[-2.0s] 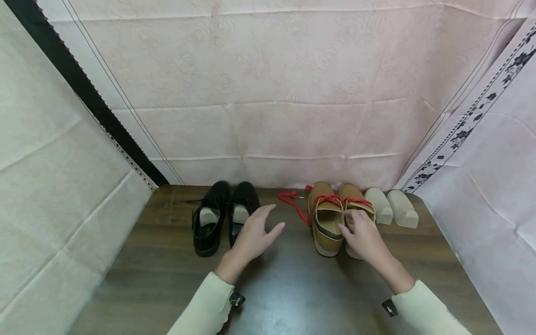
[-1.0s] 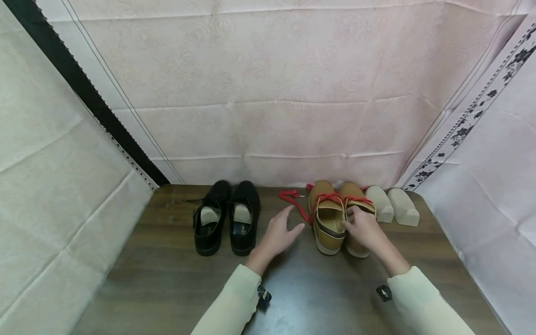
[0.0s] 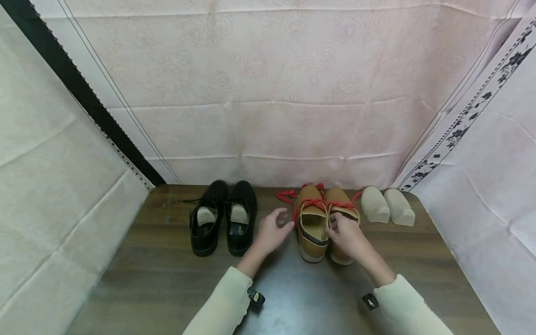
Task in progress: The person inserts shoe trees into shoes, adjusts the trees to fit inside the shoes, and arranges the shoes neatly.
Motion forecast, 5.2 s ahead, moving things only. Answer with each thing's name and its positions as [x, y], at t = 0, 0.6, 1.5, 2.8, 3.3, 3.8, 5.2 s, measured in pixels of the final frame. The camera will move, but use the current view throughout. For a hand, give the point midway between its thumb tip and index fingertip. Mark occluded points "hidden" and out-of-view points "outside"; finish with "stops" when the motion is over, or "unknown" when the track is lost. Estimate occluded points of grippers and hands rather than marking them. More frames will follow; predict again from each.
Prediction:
tan shoe with red laces (left-foot): [312, 223] [298, 228] [288, 231] [281, 231] stops
tan shoe with red laces (right-foot): [341, 214] [328, 218] [317, 221] [317, 231] stops
left hand: [289, 215] [284, 217] [277, 218] [267, 216] stops
right hand: [326, 224] [311, 228] [300, 232] [337, 216] [363, 207] [378, 205] [379, 208]

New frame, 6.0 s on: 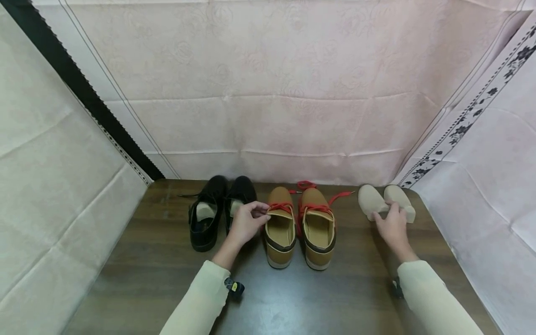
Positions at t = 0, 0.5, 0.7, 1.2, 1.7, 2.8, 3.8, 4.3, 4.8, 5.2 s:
cream shoe tree: [372, 201] [372, 204] [370, 203] [365, 201] [359, 201] [340, 209] [321, 226] [311, 234] [303, 238] [298, 239]
right hand: [381, 208] [381, 208] [380, 208] [376, 206] [373, 205] [357, 212] [340, 226] [329, 232] [318, 236] [313, 236]

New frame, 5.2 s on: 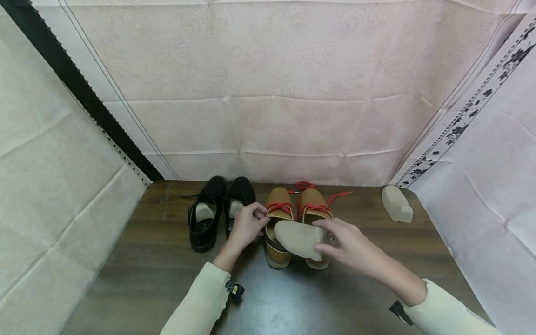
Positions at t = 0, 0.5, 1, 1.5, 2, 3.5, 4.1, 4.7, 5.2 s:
cream shoe tree: [298, 239] [292, 237] [287, 236] [284, 235] [284, 235] [282, 234] stops
right hand: [312, 236] [303, 231] [295, 231] [291, 231] [289, 232] [286, 228] [284, 225] stops

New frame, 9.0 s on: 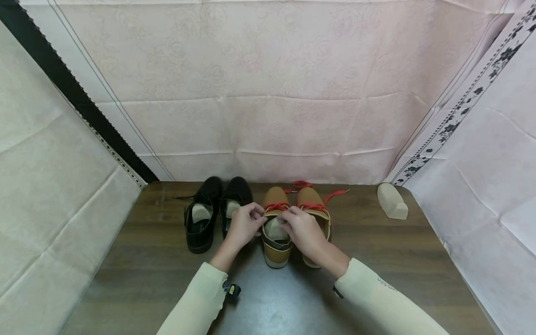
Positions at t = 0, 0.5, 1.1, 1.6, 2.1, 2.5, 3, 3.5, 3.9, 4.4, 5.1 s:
right hand: [276, 223] [275, 225] [275, 223] [272, 220] [273, 219] [273, 219] [272, 219] [272, 219] [272, 218] [272, 218] [287, 212]

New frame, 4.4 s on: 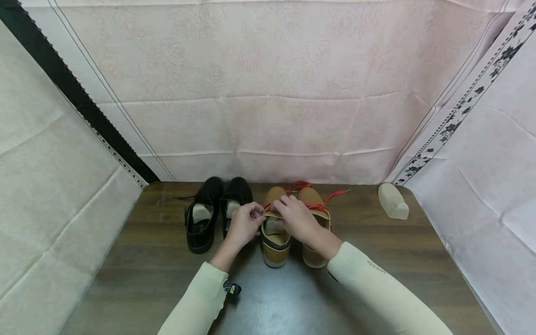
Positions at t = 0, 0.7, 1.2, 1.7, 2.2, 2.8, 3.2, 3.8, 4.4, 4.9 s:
left hand: [264, 215] [263, 214] [271, 206] [295, 208] [306, 209] stops
right hand: [272, 218] [287, 212] [305, 209] [328, 206] [344, 204] [363, 203] [380, 202] [393, 203] [397, 206] [398, 206]

